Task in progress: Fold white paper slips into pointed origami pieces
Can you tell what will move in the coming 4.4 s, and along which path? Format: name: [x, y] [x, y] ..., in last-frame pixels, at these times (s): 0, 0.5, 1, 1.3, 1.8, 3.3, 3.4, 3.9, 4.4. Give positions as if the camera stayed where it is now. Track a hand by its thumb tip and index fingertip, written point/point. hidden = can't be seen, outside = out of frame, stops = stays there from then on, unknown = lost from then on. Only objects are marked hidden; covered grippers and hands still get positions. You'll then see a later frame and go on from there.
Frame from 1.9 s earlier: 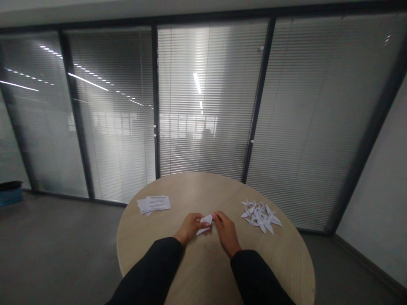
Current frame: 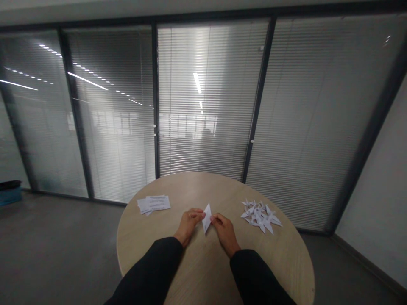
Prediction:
folded white paper slip: [207, 218] [206, 217] [204, 219] [204, 222] [207, 226] [207, 228] [208, 228] [209, 229] [201, 219]
left hand: [207, 213]/[205, 218] [202, 209]/[204, 215] [201, 209]/[202, 208] [203, 213]/[204, 209] [208, 217]/[212, 218] [206, 215]/[209, 219] [206, 215]/[209, 219] [209, 219]/[214, 228] [201, 212]/[205, 219]
right hand: [211, 215]/[210, 223] [211, 215]/[208, 217] [209, 218]/[205, 217] [211, 218]/[204, 218] [209, 221]/[207, 209] [210, 219]/[207, 213] [211, 218]/[208, 215] [211, 217]/[209, 214] [205, 221]/[204, 224]

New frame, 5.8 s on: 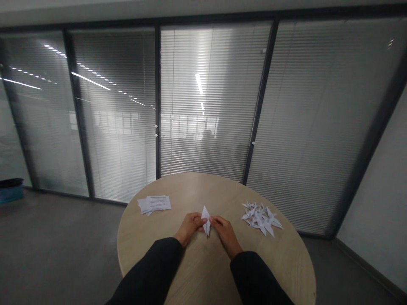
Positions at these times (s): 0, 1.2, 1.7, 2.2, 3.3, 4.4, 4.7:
folded white paper slip: [206, 221] [209, 218] [210, 218] [213, 217] [214, 219] [211, 224] [211, 221]
left hand: [209, 219]/[206, 221] [213, 222]/[211, 226] [215, 223]/[214, 230] [216, 226]/[213, 233] [213, 228]/[211, 234] [216, 234]/[216, 225] [215, 228]/[214, 228]

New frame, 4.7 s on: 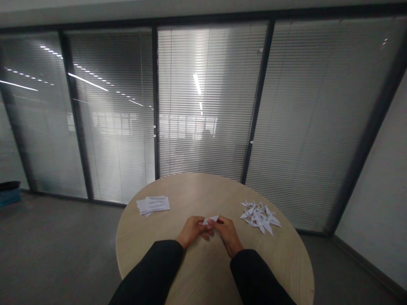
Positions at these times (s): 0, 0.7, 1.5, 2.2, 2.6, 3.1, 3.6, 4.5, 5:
left hand: [214, 228]/[213, 227] [210, 220]/[209, 223] [212, 224]/[210, 228] [209, 221]/[208, 223] [208, 222]/[208, 224] [205, 218]/[207, 221] [204, 216]/[208, 219] [209, 220]/[210, 224] [209, 219]/[210, 223]

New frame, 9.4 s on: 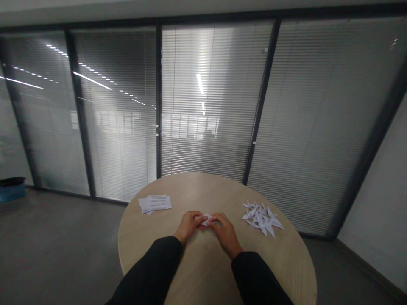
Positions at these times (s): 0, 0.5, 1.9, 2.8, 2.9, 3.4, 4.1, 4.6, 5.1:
left hand: [209, 217]/[207, 221] [210, 220]/[210, 224] [210, 222]/[207, 219] [210, 222]/[207, 220] [210, 222]/[207, 219] [210, 221]/[207, 214] [209, 232]/[208, 206] [208, 222]/[213, 218] [208, 221]/[209, 219]
right hand: [208, 220]/[210, 223] [209, 221]/[215, 222] [211, 219]/[215, 213] [211, 220]/[213, 215] [210, 220]/[213, 216] [211, 220]/[212, 214] [214, 219]/[215, 214] [214, 218]/[213, 215] [211, 219]/[209, 214]

